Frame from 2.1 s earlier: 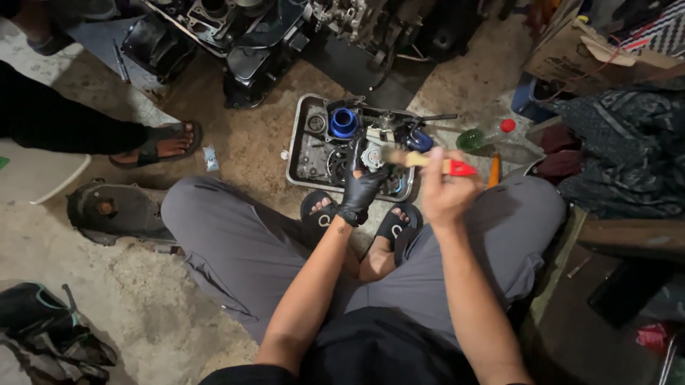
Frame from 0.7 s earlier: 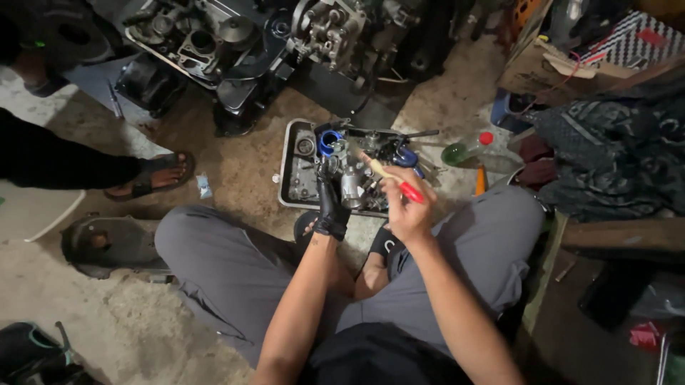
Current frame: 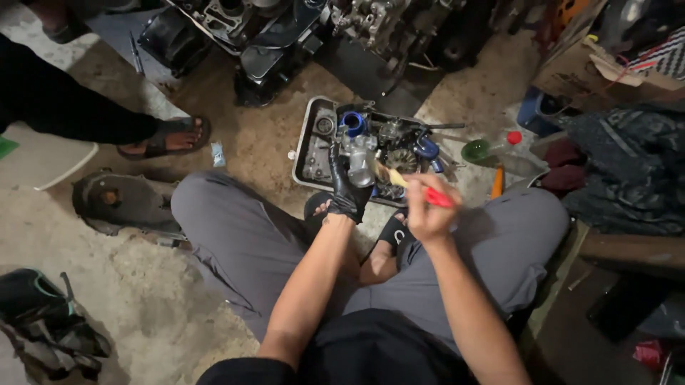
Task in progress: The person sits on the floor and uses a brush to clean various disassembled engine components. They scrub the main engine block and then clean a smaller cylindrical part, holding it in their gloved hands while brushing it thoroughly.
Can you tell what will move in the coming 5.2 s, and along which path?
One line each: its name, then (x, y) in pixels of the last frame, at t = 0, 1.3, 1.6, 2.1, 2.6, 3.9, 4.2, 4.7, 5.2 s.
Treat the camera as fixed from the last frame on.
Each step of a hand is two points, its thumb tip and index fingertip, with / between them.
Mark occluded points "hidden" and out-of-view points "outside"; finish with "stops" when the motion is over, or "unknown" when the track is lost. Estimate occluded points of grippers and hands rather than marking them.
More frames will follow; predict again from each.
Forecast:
paintbrush with red-tipped wooden handle: (410, 186) (387, 202) (389, 201) (423, 181) (414, 188) (426, 180) (437, 165) (443, 162) (453, 160)
silver metal throttle body: (360, 160) (356, 162) (358, 162) (368, 160) (361, 146) (366, 160) (375, 168) stops
left hand: (377, 144)/(367, 148) (368, 145)/(366, 148) (367, 145)/(366, 147) (366, 148)/(366, 149) (366, 150)/(366, 151) (365, 156)/(363, 154) (371, 170)/(370, 167) (379, 174)/(379, 170) (382, 172)/(374, 174)
right hand: (413, 179)/(403, 180) (384, 200)/(380, 196) (390, 197)/(387, 198) (436, 179)/(425, 178) (421, 179)/(411, 185) (440, 174)/(424, 179) (453, 158)/(438, 160) (459, 143)/(443, 157) (475, 143)/(458, 157)

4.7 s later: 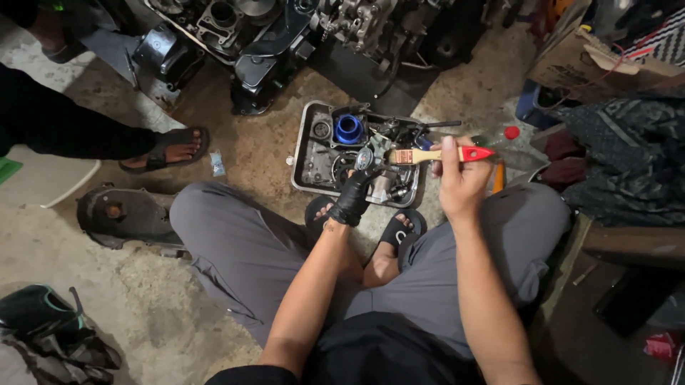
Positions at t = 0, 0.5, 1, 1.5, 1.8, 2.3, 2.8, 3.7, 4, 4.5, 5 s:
paintbrush with red-tipped wooden handle: (437, 155) (447, 152) (443, 160) (450, 163) (434, 171) (451, 163) (420, 178) (418, 187) (428, 178) (404, 190) (423, 174)
silver metal throttle body: (376, 166) (376, 162) (375, 155) (374, 150) (369, 155) (357, 156) (355, 156) (365, 147) (370, 147) (365, 139) (376, 143)
left hand: (376, 171)/(376, 167) (378, 168)/(371, 171) (384, 164)/(376, 162) (380, 158)/(372, 160) (374, 150)/(369, 157) (372, 140)/(367, 146) (369, 136)/(366, 141) (361, 138)/(359, 141) (357, 138)/(356, 140) (357, 136)/(359, 137) (358, 141)/(366, 144)
right hand: (452, 135)/(436, 150) (468, 134)/(451, 150) (458, 145)/(446, 160) (469, 144)/(452, 163) (454, 153)/(437, 171) (440, 149)/(430, 159) (395, 171)/(395, 171) (392, 174)/(394, 174) (409, 166)/(405, 165) (385, 177)/(374, 172) (398, 157)/(392, 152)

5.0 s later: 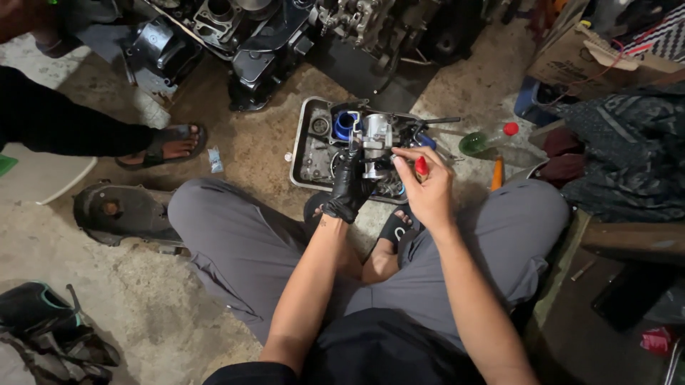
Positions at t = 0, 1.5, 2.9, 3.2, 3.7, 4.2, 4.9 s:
right hand: (397, 158)/(391, 153) (393, 161)/(398, 156) (397, 160)/(398, 158) (397, 160)/(398, 158) (396, 159)/(395, 157) (398, 159)/(396, 156) (412, 154)/(401, 151)

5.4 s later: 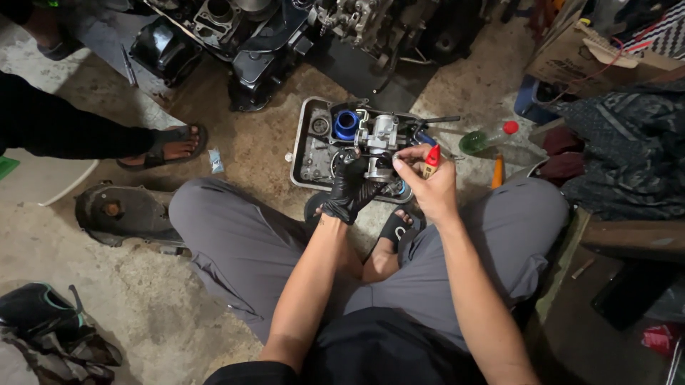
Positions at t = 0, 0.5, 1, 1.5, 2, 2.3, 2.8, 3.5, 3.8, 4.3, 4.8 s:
paintbrush with red-tipped wooden handle: (427, 171) (430, 171) (427, 174) (452, 171) (432, 159) (430, 163) (428, 159) (410, 193) (437, 182) (441, 197) (431, 177)
silver metal throttle body: (381, 144) (382, 145) (381, 146) (370, 144) (365, 145) (362, 144) (367, 146) (360, 151) (362, 154) (365, 156) (374, 149)
right hand: (396, 165)/(400, 155) (397, 160)/(396, 155) (397, 159)/(398, 155) (485, 150)/(447, 157) (458, 148)/(433, 153) (457, 150)/(432, 153) (455, 148)/(429, 155) (427, 189)/(404, 187) (459, 183)/(434, 178) (474, 186)/(442, 185) (409, 154)/(411, 152)

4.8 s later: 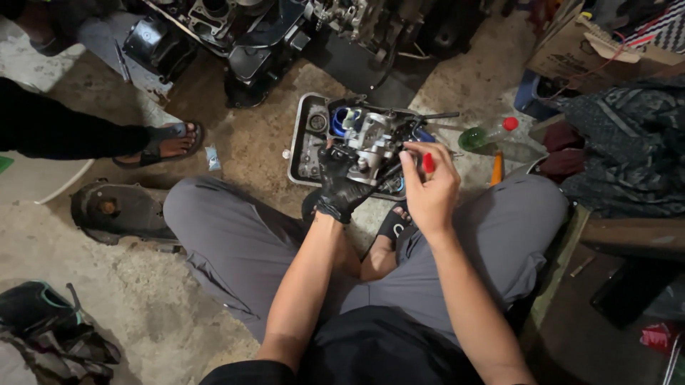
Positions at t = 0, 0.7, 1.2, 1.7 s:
paintbrush with red-tipped wooden handle: (427, 173) (430, 169) (428, 189) (423, 195)
silver metal throttle body: (370, 145) (374, 149) (383, 152) (383, 152)
right hand: (404, 150)/(407, 148) (404, 155)/(405, 158) (412, 163)/(407, 176) (411, 165)/(406, 176)

